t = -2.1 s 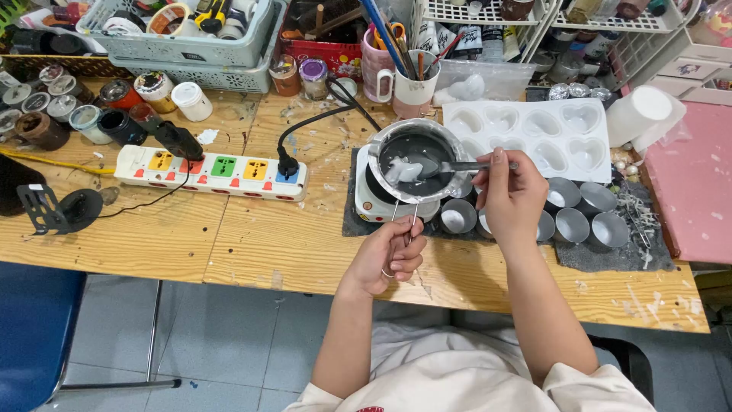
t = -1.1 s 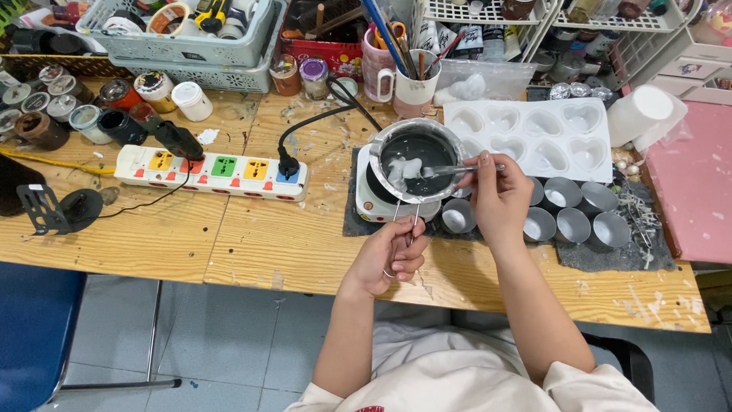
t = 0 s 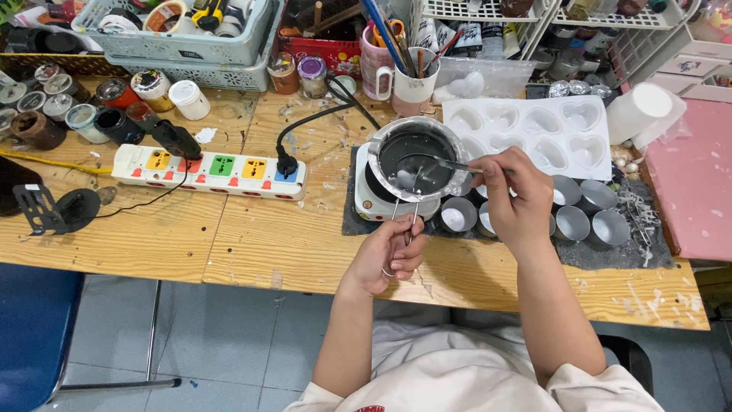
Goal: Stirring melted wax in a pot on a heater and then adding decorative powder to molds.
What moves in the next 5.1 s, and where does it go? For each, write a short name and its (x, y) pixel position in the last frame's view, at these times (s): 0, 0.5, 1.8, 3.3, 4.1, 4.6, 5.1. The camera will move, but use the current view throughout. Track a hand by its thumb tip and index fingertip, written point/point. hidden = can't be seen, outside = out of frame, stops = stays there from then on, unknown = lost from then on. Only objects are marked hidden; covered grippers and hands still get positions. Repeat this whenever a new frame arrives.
metal spoon: (453, 165) (454, 163) (452, 157) (447, 195) (448, 197) (451, 183) (485, 181)
right hand: (487, 161)/(476, 163) (470, 171)/(469, 172) (474, 165)/(472, 162) (483, 198)/(473, 198) (486, 202)/(476, 203) (504, 167)/(486, 178) (542, 175)/(525, 182)

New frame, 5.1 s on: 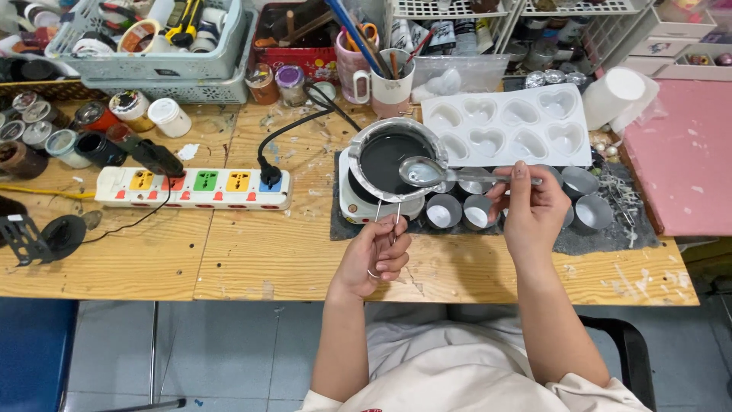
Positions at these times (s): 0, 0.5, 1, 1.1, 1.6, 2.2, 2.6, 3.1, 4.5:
metal spoon: (464, 176) (670, 181) (647, 174) (604, 159) (436, 163) (431, 165) (434, 145) (428, 175) (425, 181)
right hand: (519, 166)/(504, 174) outside/(709, 198) (705, 187)/(680, 186) (670, 177)/(646, 176) (449, 171)/(445, 164) (463, 149)/(448, 158) (468, 146)/(460, 146) (453, 158)/(441, 170) (454, 168)/(441, 177)

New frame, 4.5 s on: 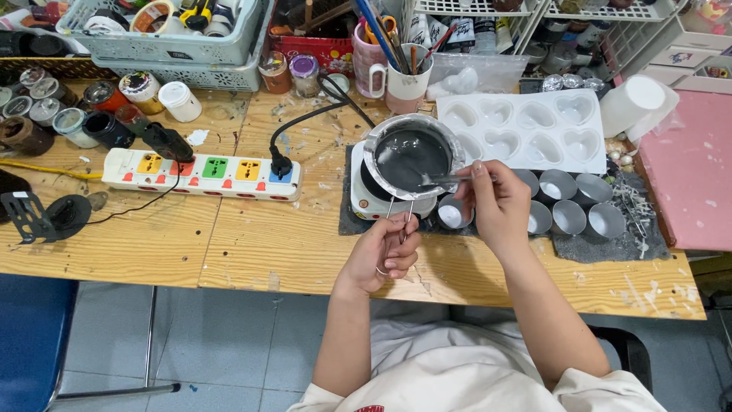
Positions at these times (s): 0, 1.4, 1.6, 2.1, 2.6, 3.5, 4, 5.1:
metal spoon: (444, 180) (439, 167) (438, 165) (449, 158) (446, 177) (449, 171) (442, 170) (440, 182)
right hand: (474, 167)/(460, 176) (472, 152)/(457, 159) (478, 147)/(461, 156) (467, 164)/(464, 162) (482, 159)/(465, 170) (468, 165)/(460, 167) (492, 150)/(473, 162) (473, 169)/(458, 180)

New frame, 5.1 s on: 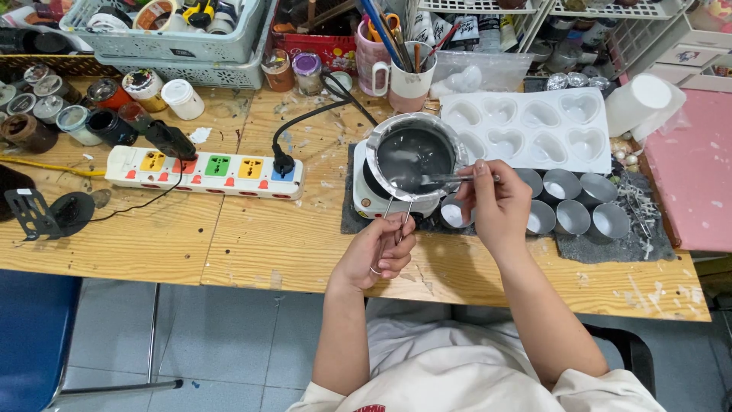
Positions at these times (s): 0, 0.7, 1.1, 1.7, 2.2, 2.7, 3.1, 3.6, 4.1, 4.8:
metal spoon: (444, 179) (453, 152) (451, 177) (450, 163) (446, 173) (456, 169) (449, 172) (453, 171) (452, 167) (455, 151)
right hand: (478, 166)/(462, 177) (474, 165)/(473, 161) (476, 162)/(464, 174) (475, 161)/(468, 164) (485, 160)/(470, 168) (474, 167)/(467, 166) (480, 159)/(463, 166) (496, 158)/(478, 166) (498, 159)/(481, 161) (477, 162)/(473, 161)

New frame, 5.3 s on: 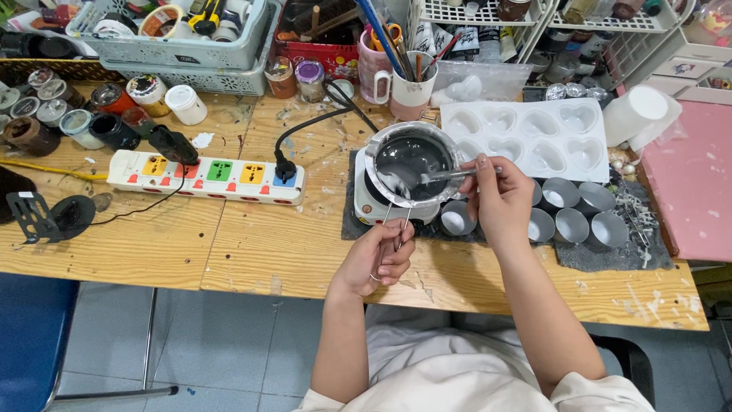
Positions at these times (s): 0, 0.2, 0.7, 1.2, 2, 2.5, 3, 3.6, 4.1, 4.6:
metal spoon: (446, 175) (448, 170) (436, 145) (439, 134) (447, 165) (418, 162) (418, 127) (442, 148) (444, 167) (430, 151)
left hand: (396, 225)/(401, 240) (396, 225)/(401, 240) (395, 223)/(402, 237) (390, 215)/(396, 234) (387, 212)/(395, 233) (392, 212)/(401, 231) (389, 213)/(397, 231) (387, 212)/(397, 230) (394, 213)/(404, 231) (396, 207)/(420, 231)
right hand: (482, 157)/(465, 169) (490, 153)/(471, 163) (456, 165)/(450, 153) (489, 151)/(461, 143) (469, 176)/(468, 165) (433, 162)/(427, 157) (463, 130)/(436, 124) (470, 155)/(466, 145) (454, 166)/(459, 159) (425, 102)/(443, 107)

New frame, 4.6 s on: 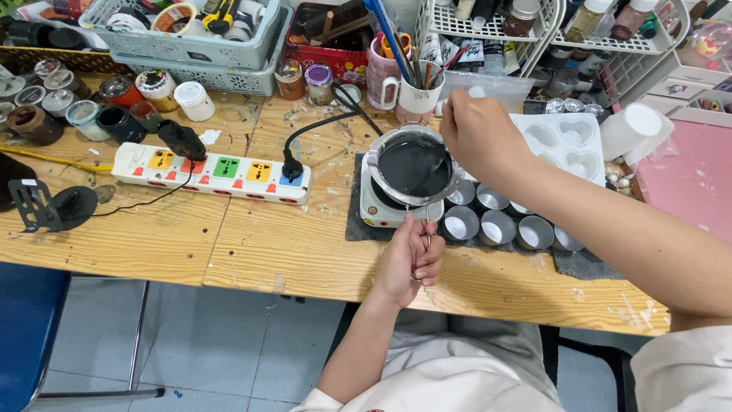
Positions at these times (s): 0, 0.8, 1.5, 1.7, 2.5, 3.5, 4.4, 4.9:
metal spoon: (444, 158) (393, 125) (386, 162) (403, 177) (425, 134) (456, 174) (456, 172) (465, 167)
left hand: (407, 211)/(429, 235) (402, 212)/(418, 237) (397, 211)/(410, 235) (393, 209)/(409, 231) (376, 209)/(395, 225) (388, 212)/(403, 230) stops
right hand: (443, 110)/(459, 116) (385, 107)/(394, 111) (388, 162)/(382, 157) (414, 177)/(407, 173) (450, 130)/(437, 130) (473, 170)/(474, 169) (472, 161)/(462, 167) (495, 157)/(481, 162)

